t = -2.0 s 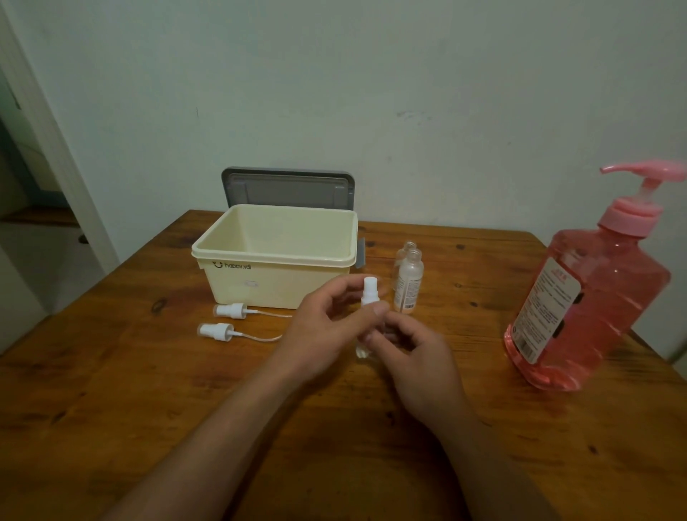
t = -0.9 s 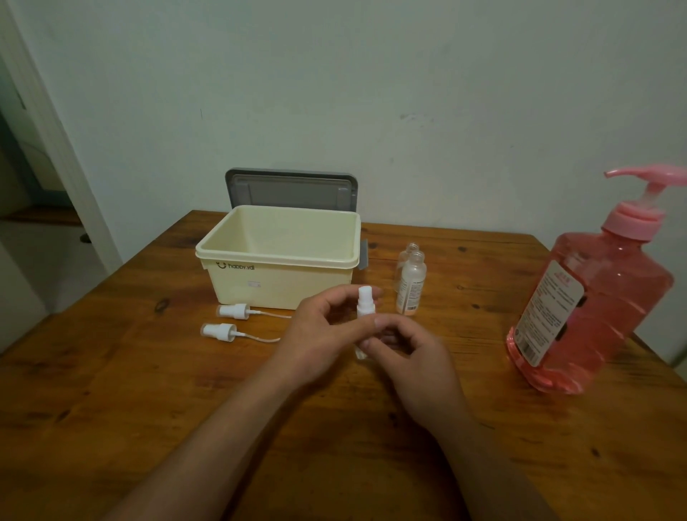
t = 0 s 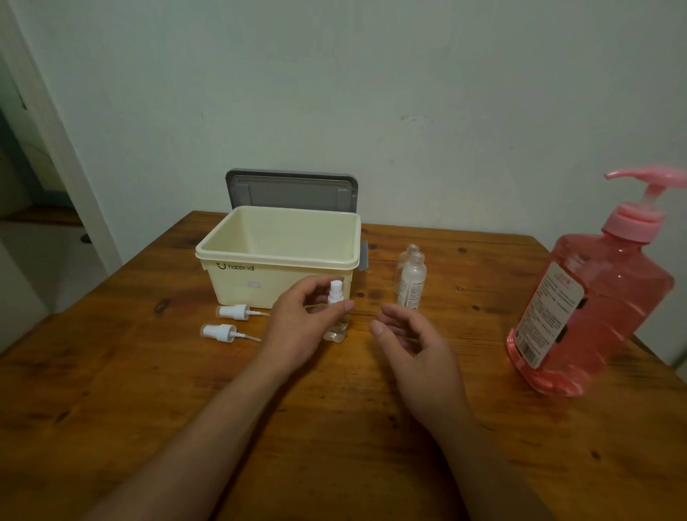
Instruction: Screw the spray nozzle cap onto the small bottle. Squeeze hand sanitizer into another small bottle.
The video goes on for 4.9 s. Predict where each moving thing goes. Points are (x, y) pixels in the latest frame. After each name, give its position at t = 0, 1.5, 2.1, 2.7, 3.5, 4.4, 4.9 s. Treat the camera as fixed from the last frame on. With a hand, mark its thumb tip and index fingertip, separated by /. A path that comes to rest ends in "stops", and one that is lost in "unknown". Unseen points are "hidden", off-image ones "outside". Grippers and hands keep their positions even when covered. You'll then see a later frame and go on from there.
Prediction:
small clear bottle with white label: (411, 285) (413, 280) (469, 273) (525, 267) (572, 223) (568, 211) (567, 214)
left hand: (349, 300)/(341, 275) (429, 287)/(407, 261) (489, 276)/(468, 248) (547, 272)/(529, 238) (597, 230)/(582, 194) (592, 212)/(581, 182) (589, 238)/(563, 195)
right hand: (374, 324)/(380, 301) (461, 296)/(446, 289) (565, 241)/(553, 229) outside (663, 152)/(592, 202) (653, 154)/(592, 201) (656, 153)/(601, 199)

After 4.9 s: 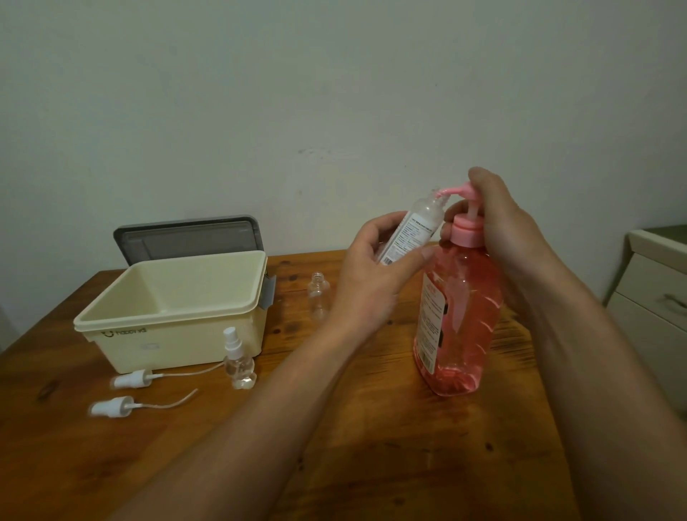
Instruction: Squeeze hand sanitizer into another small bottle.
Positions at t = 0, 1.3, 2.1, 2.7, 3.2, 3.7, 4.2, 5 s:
left hand: (433, 251)/(409, 215) (433, 255)/(415, 225) stops
right hand: (465, 172)/(438, 215) (462, 182)/(442, 218) (462, 183)/(444, 216) (463, 182)/(443, 218) (461, 185)/(442, 219) (461, 188)/(444, 218) (460, 190)/(444, 217) (462, 185)/(446, 216)

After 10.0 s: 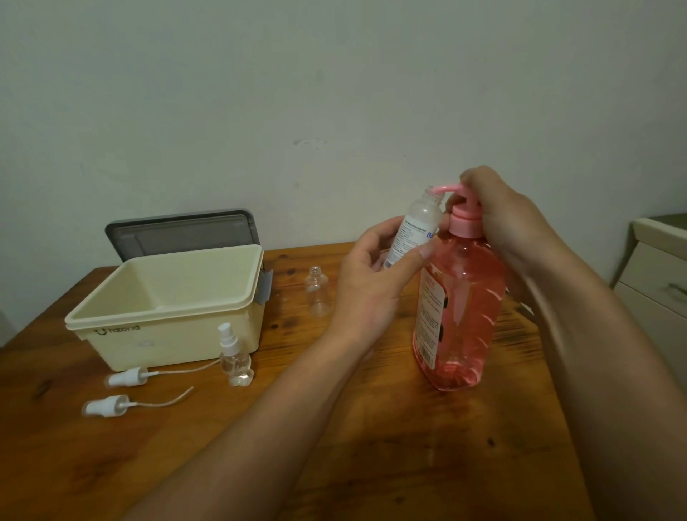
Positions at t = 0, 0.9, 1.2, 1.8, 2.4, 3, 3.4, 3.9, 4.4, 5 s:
right hand: (458, 179)/(442, 209) (462, 177)/(445, 207) (462, 164)/(438, 204) (462, 167)/(442, 205) (464, 172)/(445, 205) (460, 176)/(443, 207) (462, 175)/(444, 206) (461, 179)/(444, 206) (462, 178)/(441, 206) (460, 173)/(442, 205)

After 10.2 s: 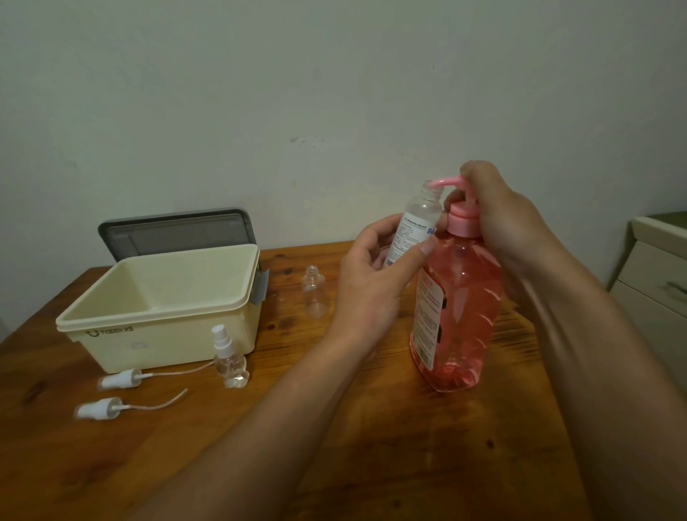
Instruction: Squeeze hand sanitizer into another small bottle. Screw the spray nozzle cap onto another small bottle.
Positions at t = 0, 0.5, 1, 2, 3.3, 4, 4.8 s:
small clear bottle with white label: (414, 227) (409, 229) (401, 237) (359, 253) (280, 339) (246, 364) (233, 375)
left hand: (431, 246)/(410, 218) (429, 249)/(405, 220) (417, 259)/(394, 227) (377, 270)/(356, 236) (290, 356)/(280, 325) (169, 371)/(169, 345) (121, 414)/(121, 384)
right hand: (460, 168)/(440, 207) (463, 155)/(436, 204) (442, 161)/(429, 184) (430, 144)/(461, 118) (251, 346)/(263, 319) (226, 362)/(233, 337) (211, 375)/(221, 347)

